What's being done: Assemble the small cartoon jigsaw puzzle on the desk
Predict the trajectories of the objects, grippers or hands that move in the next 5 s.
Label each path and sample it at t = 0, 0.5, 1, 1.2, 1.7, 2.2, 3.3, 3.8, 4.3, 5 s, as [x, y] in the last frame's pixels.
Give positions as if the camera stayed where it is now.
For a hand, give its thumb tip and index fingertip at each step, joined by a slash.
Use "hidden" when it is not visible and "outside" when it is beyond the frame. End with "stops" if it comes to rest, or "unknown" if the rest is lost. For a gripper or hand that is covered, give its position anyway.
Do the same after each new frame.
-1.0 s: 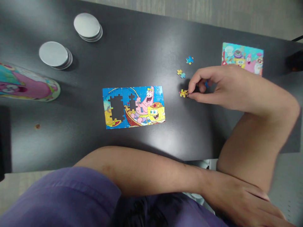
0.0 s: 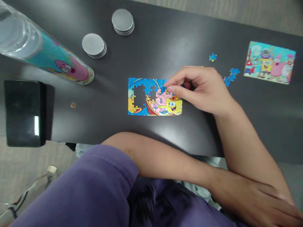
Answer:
pink and yellow puzzle piece: [166, 89] [151, 89] [157, 92] [158, 93] [156, 93] [149, 99] [152, 98] stops
blue puzzle piece: hidden hidden hidden hidden hidden hidden hidden [227, 81] [225, 82] [202, 71]
left hand: [221, 183]/[213, 170] outside [223, 210]/outside [219, 210]/outside [220, 215]/outside [222, 219]/outside [218, 211]/outside [218, 215]/outside [220, 220]/outside unknown
right hand: [161, 95]/[164, 90] [151, 98]/[150, 92] [158, 99]/[156, 93] [158, 99]/[159, 93] [156, 98]/[152, 96] [148, 101]/[151, 91] [177, 73]/[190, 71] [231, 78]/[236, 78] [222, 89]/[225, 81] [197, 78]/[205, 72]

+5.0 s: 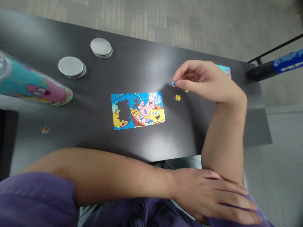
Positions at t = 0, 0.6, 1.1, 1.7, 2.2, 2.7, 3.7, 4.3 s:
blue puzzle piece: [174, 83] [135, 100] [136, 101] [137, 103] [137, 103] [137, 103] hidden hidden
yellow, red and blue puzzle piece: [186, 91] [186, 91] [186, 91] [186, 91] [186, 91] [183, 91] [129, 111] [121, 117]
right hand: [171, 89]/[176, 84] [131, 105]/[134, 101] [134, 103]/[136, 102] [131, 100]/[132, 94] [183, 89]/[189, 86] [181, 94]/[187, 91] [128, 118]/[124, 111] [121, 121]/[122, 116]

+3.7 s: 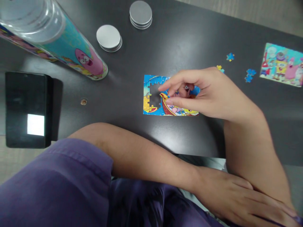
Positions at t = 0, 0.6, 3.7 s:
yellow, red and blue puzzle piece: [164, 96] [153, 101] [160, 94]
left hand: [252, 213]/outside [221, 181]/outside [249, 212]/outside
right hand: [162, 104]/[157, 95] [153, 106]/[154, 100] [162, 99]/[149, 95]

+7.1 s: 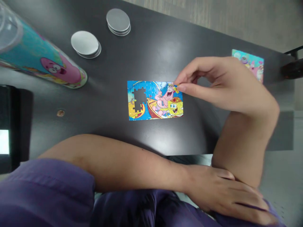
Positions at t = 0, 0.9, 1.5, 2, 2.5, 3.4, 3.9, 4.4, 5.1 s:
yellow puzzle piece: [177, 87] [141, 99] [135, 103] [134, 108] [134, 108] [137, 109] stops
yellow and teal puzzle piece: [197, 73] [197, 73] [197, 73] [197, 73] [197, 73] [197, 73] [195, 73] [149, 94] [137, 99]
left hand: [234, 200]/[267, 222] [191, 175]/[244, 200] [232, 201]/[269, 222] [202, 180]/[265, 213] [182, 166]/[187, 155] [237, 202]/[267, 221] [240, 205]/[267, 224] [235, 201]/[267, 222] [233, 201]/[266, 223]
right hand: [176, 91]/[177, 89] [139, 99]/[136, 92] [137, 106]/[138, 105] [133, 112]/[137, 112] [135, 109]/[137, 111] [210, 65]/[208, 65] [186, 78]/[195, 76] [148, 102]/[148, 100] [137, 101]/[137, 100]

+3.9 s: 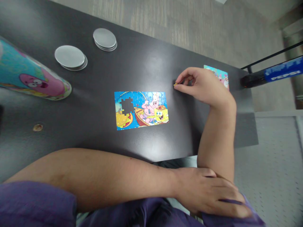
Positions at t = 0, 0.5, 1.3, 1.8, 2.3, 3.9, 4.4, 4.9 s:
yellow and teal puzzle piece: [176, 84] [136, 104] [128, 109] [124, 107] [123, 109] [129, 104] [131, 107] [128, 108]
left hand: [222, 200]/[245, 214] [218, 198]/[245, 212] [217, 197]/[245, 214] [208, 195]/[218, 189] [191, 185]/[190, 171] [175, 178]/[177, 160] [180, 178]/[181, 160] [184, 180]/[182, 165]
right hand: [170, 88]/[177, 87] [134, 112]/[134, 110] [124, 111]/[124, 110] [116, 110]/[120, 103] [120, 110]/[125, 108] [131, 114]/[128, 107] [119, 113]/[119, 106] [119, 113]/[119, 104]

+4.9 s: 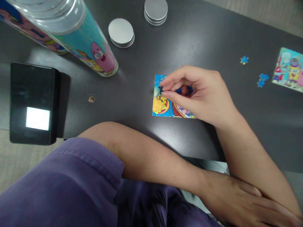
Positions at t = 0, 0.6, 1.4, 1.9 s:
right hand: [158, 98]/[159, 88] [163, 95]/[163, 94] [283, 31]/[286, 30] [232, 66]/[238, 64]

